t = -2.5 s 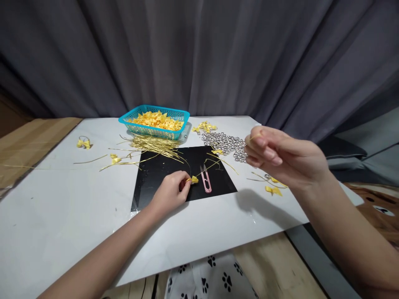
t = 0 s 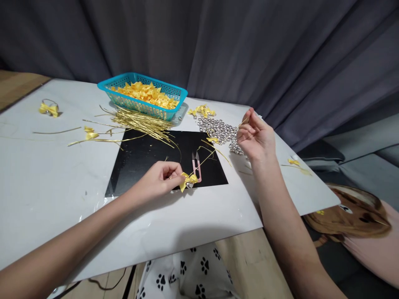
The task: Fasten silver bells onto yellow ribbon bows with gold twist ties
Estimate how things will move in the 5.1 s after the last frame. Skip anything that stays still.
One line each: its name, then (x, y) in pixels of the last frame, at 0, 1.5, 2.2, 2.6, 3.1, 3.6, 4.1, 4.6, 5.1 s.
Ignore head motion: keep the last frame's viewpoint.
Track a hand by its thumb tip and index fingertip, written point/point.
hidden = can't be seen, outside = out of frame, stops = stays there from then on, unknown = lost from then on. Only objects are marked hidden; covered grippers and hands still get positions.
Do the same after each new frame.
yellow ribbon bow with silver bell: (188, 180) (188, 177) (190, 172) (186, 169) (184, 169) (186, 169) (184, 163) stops
gold twist tie: (208, 157) (206, 153) (204, 158) (187, 181) (187, 178) (189, 173) (187, 173) (186, 167) (189, 169)
left hand: (186, 181)/(176, 184) (187, 172)/(178, 184) (187, 168)/(184, 179) (186, 164)/(185, 175) (186, 163)/(184, 176) (188, 169)/(183, 178) (189, 168)/(185, 174) (190, 172)/(187, 178) (185, 171)/(184, 179)
right hand: (251, 113)/(251, 111) (242, 116)/(245, 112) (212, 135)/(207, 130) (188, 171)/(184, 166) (189, 165)/(190, 168) (192, 163)/(193, 167) (186, 168)/(190, 173) stops

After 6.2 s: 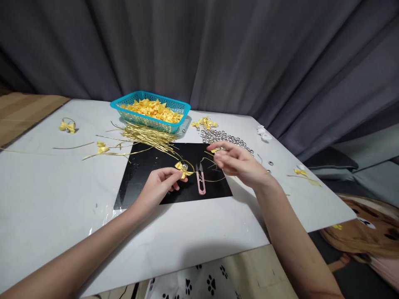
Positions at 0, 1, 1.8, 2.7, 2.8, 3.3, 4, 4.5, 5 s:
yellow ribbon bow with silver bell: (183, 169) (178, 166) (178, 163) (184, 170) (185, 171) (174, 159) (187, 176) (185, 172) (185, 173)
gold twist tie: (203, 177) (198, 181) (206, 174) (194, 187) (196, 194) (200, 182) (196, 191) (191, 183) (188, 188)
left hand: (186, 172)/(186, 179) (181, 167)/(180, 174) (180, 166)/(179, 173) (184, 173)/(183, 181) (184, 173)/(182, 181) (174, 162)/(176, 170) (185, 178)/(184, 184) (185, 175)/(186, 182) (187, 178)/(188, 184)
right hand: (216, 155)/(210, 151) (222, 193)/(204, 182) (235, 185)/(230, 188) (195, 209)/(199, 180) (186, 202)/(187, 186) (265, 253)/(263, 255) (265, 218)/(252, 225) (201, 180)/(195, 183) (189, 179)/(184, 180)

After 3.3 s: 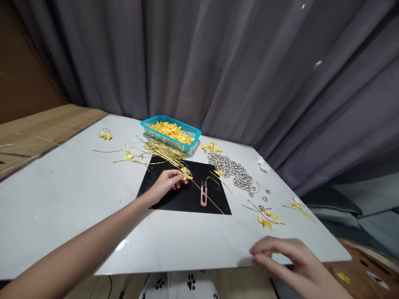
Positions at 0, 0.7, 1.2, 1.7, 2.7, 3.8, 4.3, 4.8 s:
yellow ribbon bow with silver bell: (186, 174) (195, 189) (194, 185) (194, 186) (196, 186) (197, 188) stops
gold twist tie: (205, 195) (201, 203) (199, 194) (196, 198) (200, 197) (211, 197) (204, 197) (201, 198)
left hand: (187, 175)/(187, 182) (194, 190)/(191, 196) (194, 187)/(193, 194) (196, 189)/(195, 195) (198, 190)/(198, 195) (197, 190)/(196, 198) stops
right hand: (253, 258)/(252, 261) (252, 221)/(243, 223) (208, 192)/(203, 194) (198, 190)/(192, 192) (200, 195)/(195, 190) (291, 194)/(291, 195) (214, 197)/(212, 201) (200, 192)/(199, 195)

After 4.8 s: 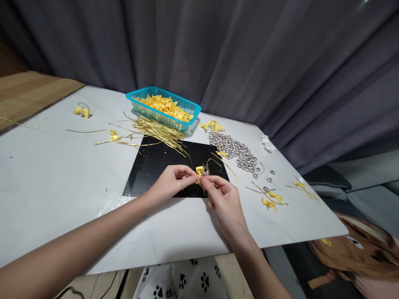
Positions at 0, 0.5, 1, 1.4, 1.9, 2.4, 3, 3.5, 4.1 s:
right hand: (203, 177)/(201, 180) (202, 178)/(202, 182) (213, 188)/(209, 188) (213, 188)/(210, 192) (214, 188)/(211, 193) (215, 188)/(212, 192) (214, 187)/(212, 191) (215, 188)/(212, 192) (212, 188)/(209, 190)

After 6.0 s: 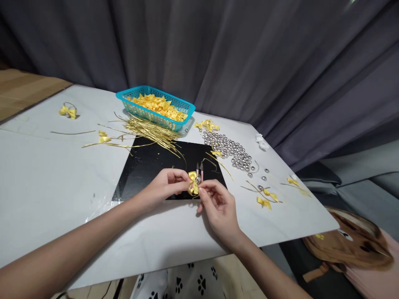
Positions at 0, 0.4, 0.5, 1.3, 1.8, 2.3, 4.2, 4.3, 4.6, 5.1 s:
yellow ribbon bow with silver bell: (194, 183) (194, 183) (194, 183) (194, 183) (194, 182) (194, 172) (189, 172) (192, 175) (198, 180) (199, 185)
gold twist tie: (196, 191) (196, 192) (196, 192) (197, 193) (197, 193) (197, 186) (202, 195) (203, 200) (207, 191) (206, 187)
left hand: (194, 185)/(190, 188) (193, 185)/(190, 188) (193, 185)/(190, 188) (192, 184)/(190, 187) (192, 181)/(189, 187) (195, 177)/(191, 173) (192, 175)/(191, 180) (192, 176)/(193, 181) (198, 184)/(199, 186) (198, 186)/(195, 191)
right hand: (200, 189)/(198, 191) (201, 189)/(199, 191) (201, 190)/(200, 191) (202, 192)/(198, 194) (202, 191)/(199, 193) (207, 164)/(207, 168) (241, 219)/(246, 241) (250, 210)/(250, 223) (227, 195)/(224, 195) (216, 191)/(209, 189)

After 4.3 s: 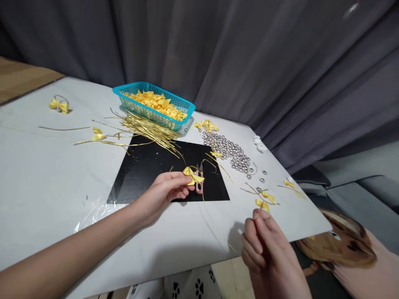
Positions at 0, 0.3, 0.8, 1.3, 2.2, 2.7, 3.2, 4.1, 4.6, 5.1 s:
yellow ribbon bow with silver bell: (193, 177) (199, 182) (200, 188) stops
gold twist tie: (204, 203) (209, 195) (208, 190) (209, 192) (208, 195) (207, 194) (206, 197) (203, 197) stops
left hand: (193, 179)/(193, 184) (200, 187)/(200, 189) (199, 189)/(196, 194) (199, 189)/(196, 194) (199, 190)/(196, 195) (198, 189)/(195, 194) (199, 190)/(197, 195) (204, 199)/(197, 197) (202, 195)/(201, 198) (201, 191)/(202, 195)
right hand: (254, 215)/(252, 228) (229, 199)/(227, 199) (218, 194)/(211, 193) (219, 195)/(211, 194) (220, 197)/(211, 196) (217, 198)/(209, 196) (216, 202)/(205, 198) (211, 205)/(201, 200) (208, 202)/(203, 200) (206, 202)/(202, 200)

